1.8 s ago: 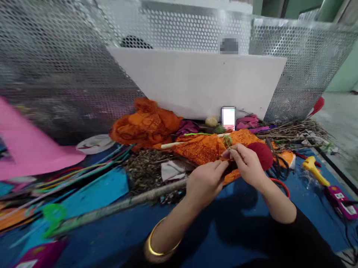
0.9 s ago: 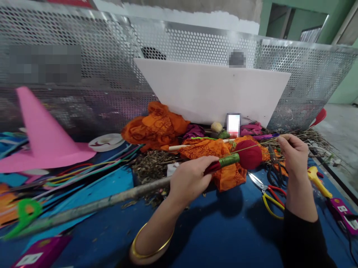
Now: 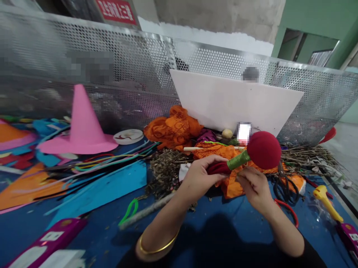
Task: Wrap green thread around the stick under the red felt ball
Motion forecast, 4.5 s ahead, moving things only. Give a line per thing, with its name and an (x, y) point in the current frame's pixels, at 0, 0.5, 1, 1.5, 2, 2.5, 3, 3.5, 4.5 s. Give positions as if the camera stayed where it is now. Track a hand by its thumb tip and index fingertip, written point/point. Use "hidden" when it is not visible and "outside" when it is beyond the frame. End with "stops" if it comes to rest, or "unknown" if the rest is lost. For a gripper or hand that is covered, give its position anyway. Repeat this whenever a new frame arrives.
stick with red felt ball: (219, 167) (228, 170) (227, 169) (227, 169) (230, 175) (233, 178) (236, 179) (227, 169) (220, 169)
green thread: (239, 162) (247, 164) (245, 164) (243, 162) (246, 167) (246, 165) (248, 165) (251, 159) (240, 163)
left hand: (228, 176)/(228, 165) (235, 176)/(235, 166) (234, 173)/(234, 166) (226, 174)/(230, 166) (229, 177)/(233, 171) (230, 177)/(234, 174) (239, 178)/(242, 175) (222, 171)/(231, 162) (231, 178)/(229, 165)
right hand: (236, 179)/(233, 185) (251, 172)/(251, 187) (249, 179)/(247, 194) (252, 180)/(247, 190) (253, 175)/(251, 187) (250, 165)/(249, 178) (250, 165)/(251, 177) (268, 161)/(269, 170) (254, 162)/(255, 154)

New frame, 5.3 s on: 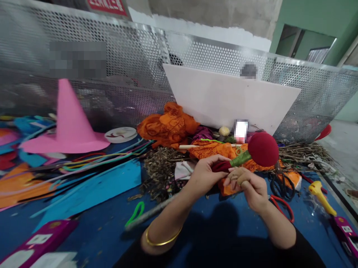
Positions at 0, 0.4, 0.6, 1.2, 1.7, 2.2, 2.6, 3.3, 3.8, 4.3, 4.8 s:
stick with red felt ball: (222, 166) (225, 166) (225, 166) (227, 171) (225, 171) (224, 174) (224, 172) (225, 173) (224, 174) (226, 171) (227, 165)
green thread: (241, 160) (243, 159) (243, 159) (243, 162) (239, 164) (236, 167) (237, 166) (238, 166) (238, 166) (239, 165) (242, 158)
left hand: (230, 175)/(230, 163) (234, 172)/(232, 163) (233, 170)/(231, 162) (236, 175)/(231, 164) (237, 172)/(234, 164) (228, 179)/(223, 181) (235, 176)/(228, 179) (234, 183)/(230, 179) (232, 185)/(231, 181) (234, 175)/(226, 181) (231, 170)/(235, 164)
right hand: (243, 182)/(236, 192) (249, 166)/(247, 179) (251, 165)/(249, 178) (246, 160)/(245, 166) (241, 165)/(238, 166) (238, 166)/(236, 169) (240, 165)/(238, 168) (241, 164)/(237, 167) (241, 166)/(237, 165) (242, 165)/(238, 166) (250, 159)/(249, 170)

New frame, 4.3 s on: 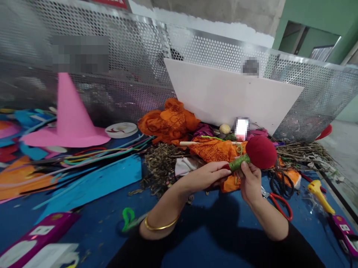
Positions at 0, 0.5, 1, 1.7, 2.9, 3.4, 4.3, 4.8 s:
stick with red felt ball: (226, 168) (227, 162) (226, 162) (229, 168) (231, 173) (232, 172) (226, 177) (221, 164)
green thread: (239, 162) (242, 156) (242, 154) (241, 164) (244, 162) (246, 163) (248, 168) (240, 158)
left hand: (234, 172)/(226, 177) (231, 167)/(235, 161) (231, 164)/(232, 158) (231, 171)/(233, 168) (232, 173)/(232, 170) (232, 174)/(237, 168) (228, 181)/(233, 175) (230, 169)/(229, 162)
right hand: (243, 162)/(238, 163) (250, 157)/(250, 167) (250, 159)/(245, 165) (251, 163)/(244, 169) (245, 156)/(243, 167) (247, 154)/(246, 165) (273, 144)/(270, 150) (233, 169)/(229, 166)

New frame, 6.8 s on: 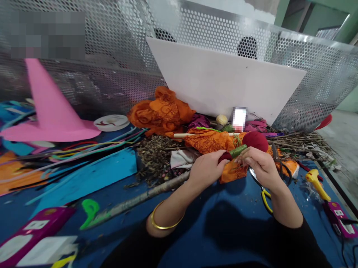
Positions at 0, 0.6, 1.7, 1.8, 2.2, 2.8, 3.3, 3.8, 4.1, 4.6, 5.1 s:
stick with red felt ball: (225, 157) (227, 161) (230, 159) (222, 152) (216, 159) (214, 157) (216, 154) (224, 155) (225, 155) (227, 159) (226, 159)
left hand: (226, 160)/(226, 156) (226, 163)/(227, 162) (229, 162)/(231, 159) (221, 155)/(224, 150) (216, 162)/(221, 156) (224, 163)/(224, 155) (227, 159)/(225, 151) (232, 158)/(231, 143) (231, 158)/(234, 150) (232, 161)/(233, 159) (231, 163)/(230, 159)
right hand: (245, 157)/(240, 167) (242, 155)/(240, 165) (245, 147)/(245, 159) (260, 141)/(259, 153) (278, 133)/(276, 141) (239, 155)/(236, 148) (236, 176)/(229, 182) (243, 157)/(239, 171) (241, 160)/(237, 174) (246, 157)/(241, 166) (245, 165)/(242, 176)

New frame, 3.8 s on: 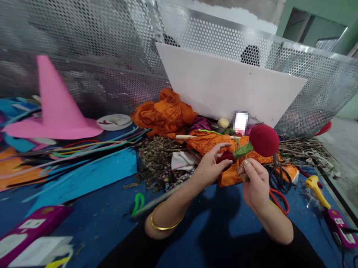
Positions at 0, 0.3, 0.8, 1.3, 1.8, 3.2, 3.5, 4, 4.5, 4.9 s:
stick with red felt ball: (225, 158) (226, 158) (228, 162) (227, 163) (228, 166) (231, 168) (227, 161) (219, 168) (216, 161) (217, 157)
green thread: (243, 152) (244, 153) (244, 157) (244, 157) (244, 161) (242, 160) (241, 157) (243, 161) (238, 154) (237, 148)
left hand: (234, 162)/(232, 147) (232, 162)/(235, 154) (233, 165)/(234, 163) (231, 166)/(231, 162) (232, 168)/(232, 165) (233, 169)/(236, 165) (228, 165)/(230, 160) (223, 171)/(226, 167) (225, 165)/(226, 158) (227, 161)/(227, 154)
right hand: (245, 161)/(240, 174) (243, 164)/(238, 177) (247, 161)/(243, 170) (247, 168)/(243, 180) (257, 172)/(254, 183) (241, 156)/(244, 168) (254, 151)/(254, 163) (281, 138)/(279, 144) (234, 165)/(229, 156) (240, 173)/(234, 180)

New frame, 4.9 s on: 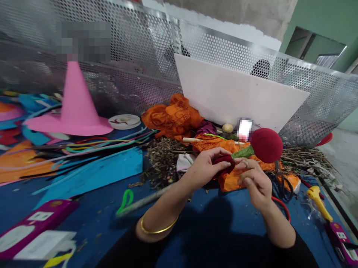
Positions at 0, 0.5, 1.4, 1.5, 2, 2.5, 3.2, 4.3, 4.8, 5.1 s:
stick with red felt ball: (223, 161) (228, 163) (231, 167) (231, 168) (231, 168) (233, 170) (235, 170) (224, 164) (225, 162) (230, 164)
green thread: (243, 153) (246, 157) (245, 162) (245, 163) (245, 164) (246, 162) (248, 161) (244, 159) (245, 157) (249, 158)
left hand: (233, 165)/(232, 159) (237, 170)/(238, 162) (233, 172)/(237, 164) (233, 172)/(237, 164) (233, 171)/(232, 165) (230, 173)/(234, 168) (235, 171)/(238, 169) (232, 172)/(232, 163) (233, 169)/(233, 160) (236, 169)/(235, 160)
right hand: (245, 177)/(239, 184) (250, 164)/(247, 177) (251, 166)/(246, 176) (252, 165)/(248, 175) (250, 170)/(248, 180) (250, 159)/(250, 170) (251, 158)/(251, 169) (241, 168)/(238, 157) (250, 178)/(243, 188) (252, 163)/(250, 175)

